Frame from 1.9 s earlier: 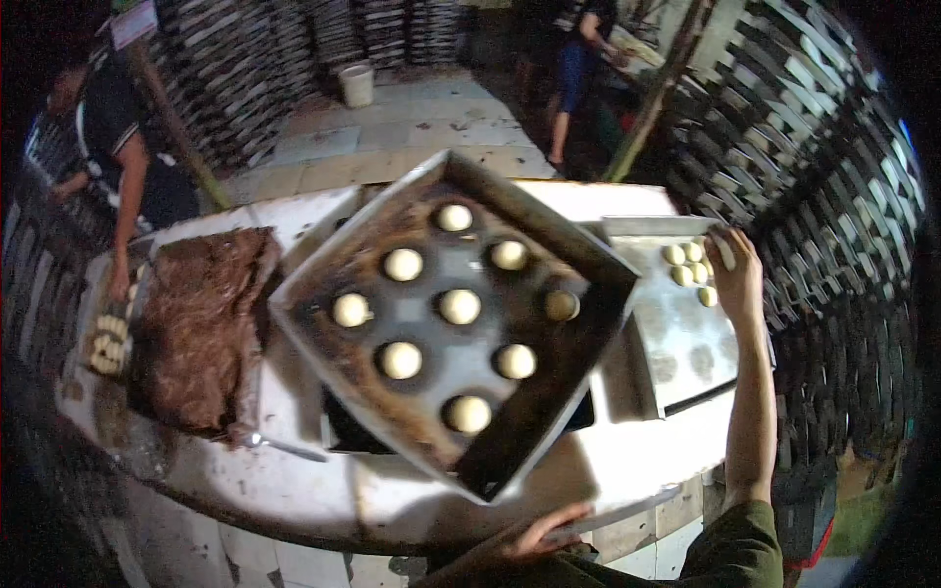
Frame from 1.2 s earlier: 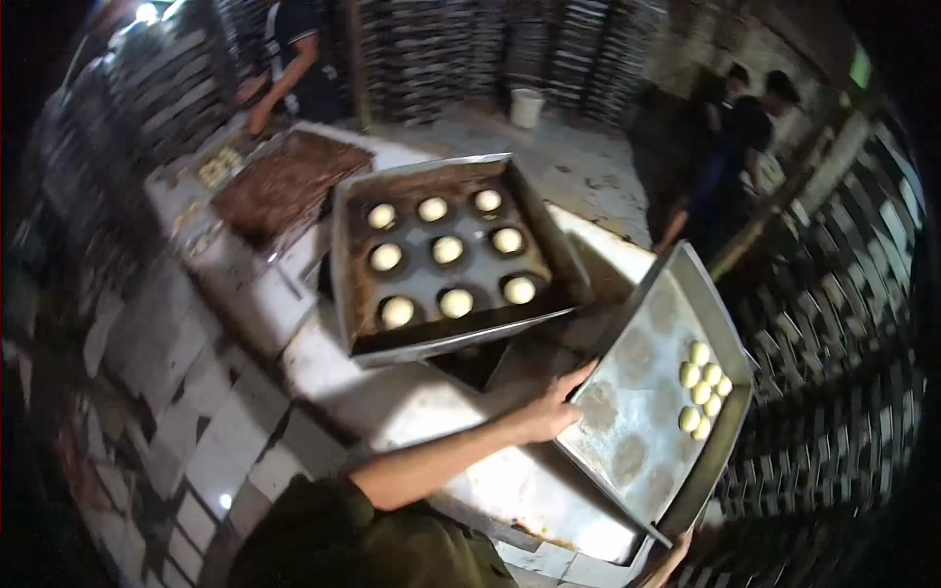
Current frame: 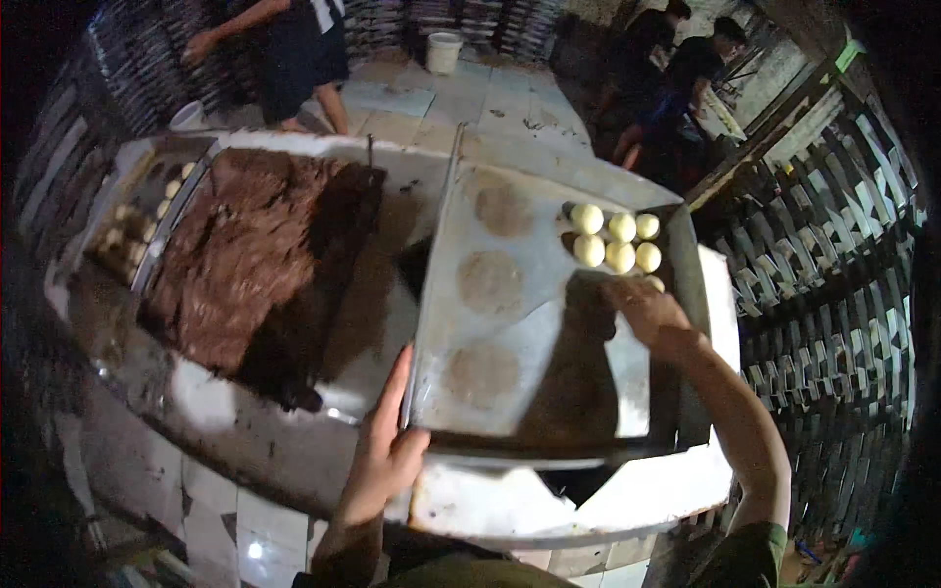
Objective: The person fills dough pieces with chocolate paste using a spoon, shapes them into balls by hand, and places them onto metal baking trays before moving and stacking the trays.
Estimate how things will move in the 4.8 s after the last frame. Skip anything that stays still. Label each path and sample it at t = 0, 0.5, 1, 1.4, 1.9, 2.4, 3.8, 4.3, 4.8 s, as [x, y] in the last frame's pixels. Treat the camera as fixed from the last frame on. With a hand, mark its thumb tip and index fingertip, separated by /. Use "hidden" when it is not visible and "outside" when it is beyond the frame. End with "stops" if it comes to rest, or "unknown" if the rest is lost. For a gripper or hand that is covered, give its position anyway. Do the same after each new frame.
metal spoon: [350, 419] [350, 419] [356, 375] [315, 382] [259, 390] [311, 381] [319, 412] stops
pale dough ball: [712, 465] [626, 523] [275, 503] [268, 461] [194, 379] [208, 438] [278, 486] [331, 581] outside
left hand: [417, 422]/[406, 343] [407, 539]/[442, 503] [271, 487]/[291, 477] [272, 479]/[246, 410] [191, 378]/[206, 367] [221, 439]/[197, 386] [287, 468]/[266, 421] [332, 558]/[333, 535] outside/[398, 577]
right hand: [623, 304]/[615, 286] [610, 561]/[618, 542] [360, 388]/[371, 360] [324, 343]/[310, 296] [276, 420]/[260, 404] [331, 404]/[308, 375] [301, 486]/[300, 470] [345, 570]/[329, 554] outside

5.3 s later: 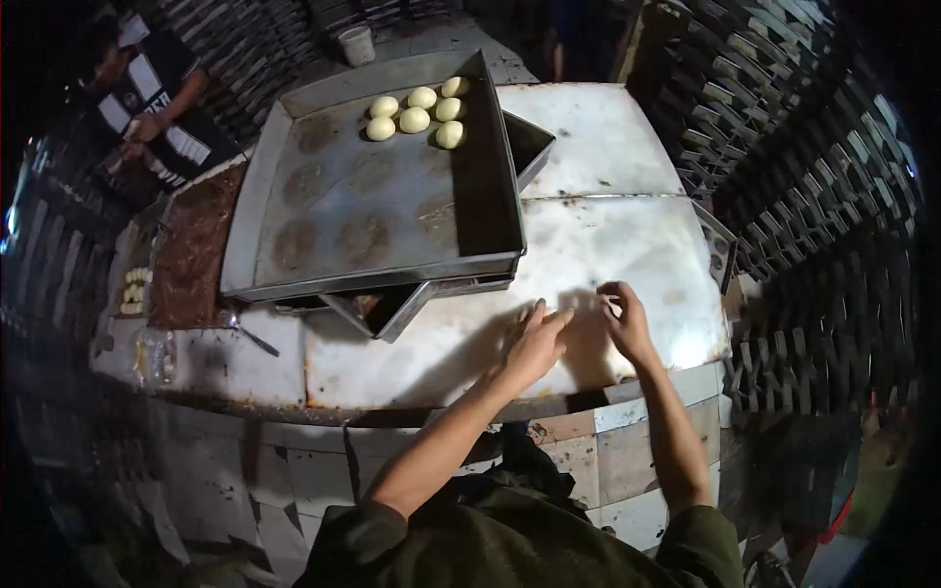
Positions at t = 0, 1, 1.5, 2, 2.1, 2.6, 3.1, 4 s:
metal spoon: [251, 335] [251, 335] [251, 335] [251, 335] [248, 327] [230, 327] [214, 326] [245, 325]
pale dough ball: [305, 411] [384, 232] [363, 229] stops
pale dough ball: [450, 134] [450, 134] [423, 133] [275, 450] [253, 443] [233, 367] [184, 333] [347, 394]
left hand: [559, 343]/[566, 309] [333, 441]/[353, 423] [285, 444]/[300, 418] [275, 466]/[270, 439] [256, 455]/[249, 426] [232, 390]/[230, 348] [179, 347]/[184, 332] [345, 393]/[352, 369]
right hand: [596, 302]/[601, 290] [405, 264]/[389, 230] [426, 125]/[438, 110] [254, 399]/[258, 400] [252, 348]/[256, 340] [249, 276]/[246, 257] [223, 337]/[211, 328] [363, 397]/[357, 372]

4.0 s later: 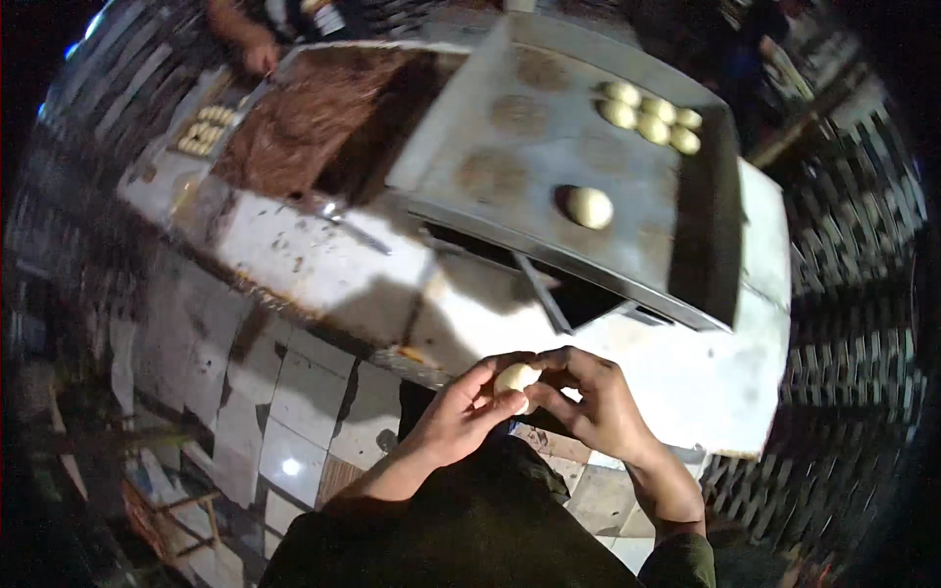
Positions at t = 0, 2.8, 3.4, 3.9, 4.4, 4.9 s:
metal spoon: [354, 229] [354, 229] [326, 218] [304, 210] [372, 231] [372, 231]
pale dough ball: [516, 387] [684, 251] stops
pale dough ball: [684, 140] [381, 409] [289, 255] [265, 203] [305, 289] [564, 387]
left hand: [514, 385]/[522, 356] [359, 407]/[380, 396] [275, 275]/[306, 243] [241, 209]/[264, 197] [308, 285]/[325, 264] [570, 391]/[565, 359]
right hand: [533, 396]/[538, 366] [418, 306]/[424, 296] [367, 157]/[368, 135] [314, 224]/[298, 206] [302, 260]/[310, 268] [587, 419]/[588, 397]

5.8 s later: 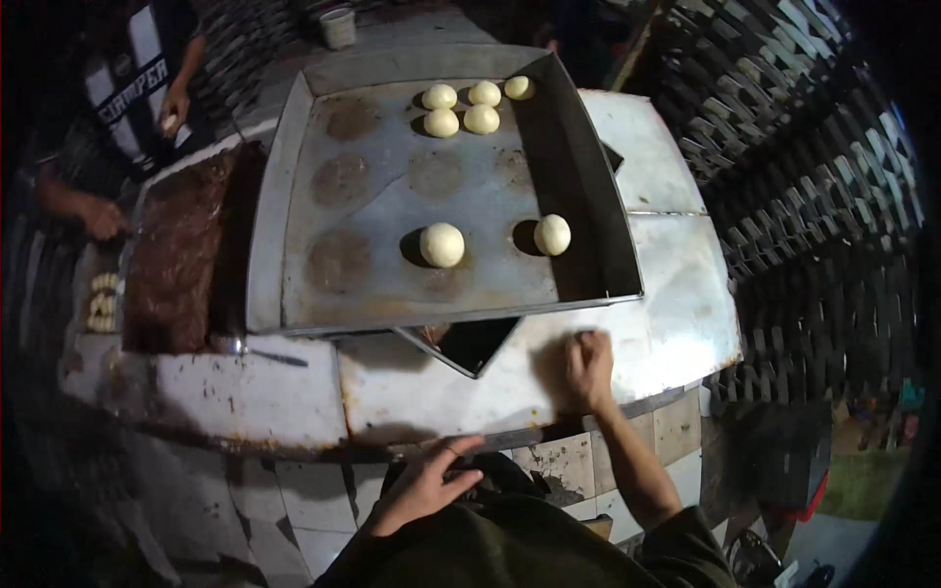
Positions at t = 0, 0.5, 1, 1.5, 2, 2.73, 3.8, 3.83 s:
pale dough ball: [526, 319] [354, 233] [326, 261] stops
pale dough ball: [441, 123] [441, 123] [408, 138] [317, 508] [238, 460] [158, 388] [590, 343] [586, 340]
left hand: [470, 473]/[471, 442] [404, 472]/[418, 454] [341, 472]/[359, 450] [303, 504]/[314, 480] [284, 441]/[276, 412] [154, 407]/[153, 378] [603, 352]/[598, 328] [610, 353]/[606, 323]
right hand: [573, 348]/[581, 339] [391, 278]/[379, 244] [392, 155]/[405, 132] [278, 446]/[285, 432] [256, 365]/[235, 339] [267, 366]/[259, 353] [616, 395]/[622, 379] [631, 382]/[638, 366]

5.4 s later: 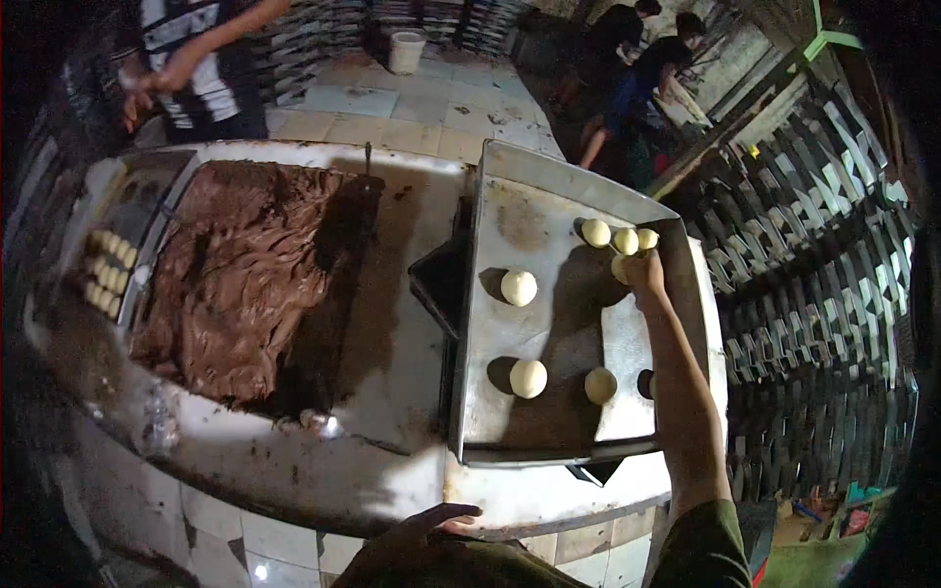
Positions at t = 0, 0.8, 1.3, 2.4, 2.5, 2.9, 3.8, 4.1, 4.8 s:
metal spoon: [360, 438] [333, 420] hidden [342, 445] stops
pale dough ball: [623, 268] [321, 549] [265, 481] [510, 539] [581, 521] [635, 459] [621, 367] [611, 321] [572, 311]
left hand: [466, 551]/[477, 517] [335, 553]/[315, 523] [270, 490]/[271, 459] [498, 526]/[513, 504] [573, 524]/[580, 503] [641, 454]/[634, 445] [537, 547]/[549, 521] [493, 547]/[513, 525] [423, 554]/[453, 510]
right hand: [622, 247]/[625, 241] [337, 433]/[337, 411] [322, 346]/[329, 335] [531, 549]/[530, 544] [586, 532]/[589, 519] [634, 498]/[638, 487] [615, 483]/[617, 471] [607, 346]/[614, 324] [509, 501]/[505, 490]

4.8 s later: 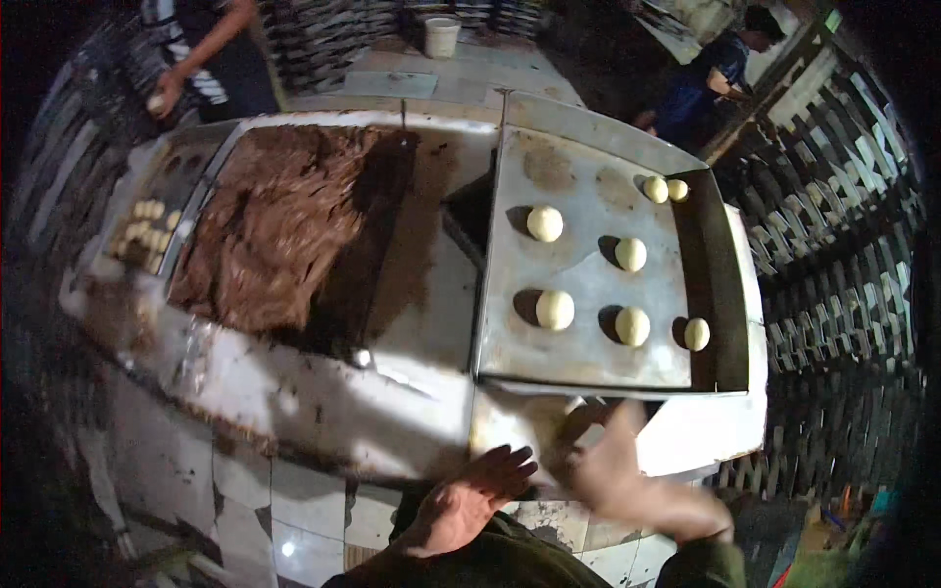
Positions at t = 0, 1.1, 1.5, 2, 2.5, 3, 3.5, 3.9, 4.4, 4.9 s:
pale dough ball: hidden [335, 400] [272, 356] [422, 455] [665, 467] [701, 427] [700, 377] [695, 328] [684, 266] [675, 240]
pale dough ball: [654, 190] [654, 190] [654, 190] [654, 190] [654, 190] [654, 190] [654, 190] [654, 190] [654, 190] [654, 356]
left hand: [452, 493]/[494, 451] [295, 401]/[311, 377] [236, 373]/[247, 336] [401, 450]/[416, 428] [644, 464]/[647, 447] [682, 440]/[699, 409] [638, 491]/[645, 468] [605, 490]/[619, 469] [535, 495]/[552, 487] [484, 491]/[519, 472]
right hand: [554, 438]/[552, 423] [351, 288]/[358, 282] [397, 386]/[387, 367] [456, 494]/[451, 487] [668, 502]/[672, 483] [710, 408]/[710, 402] [664, 409]/[669, 405] [656, 442]/[667, 423] [704, 260]/[703, 246] [616, 319]/[619, 315]

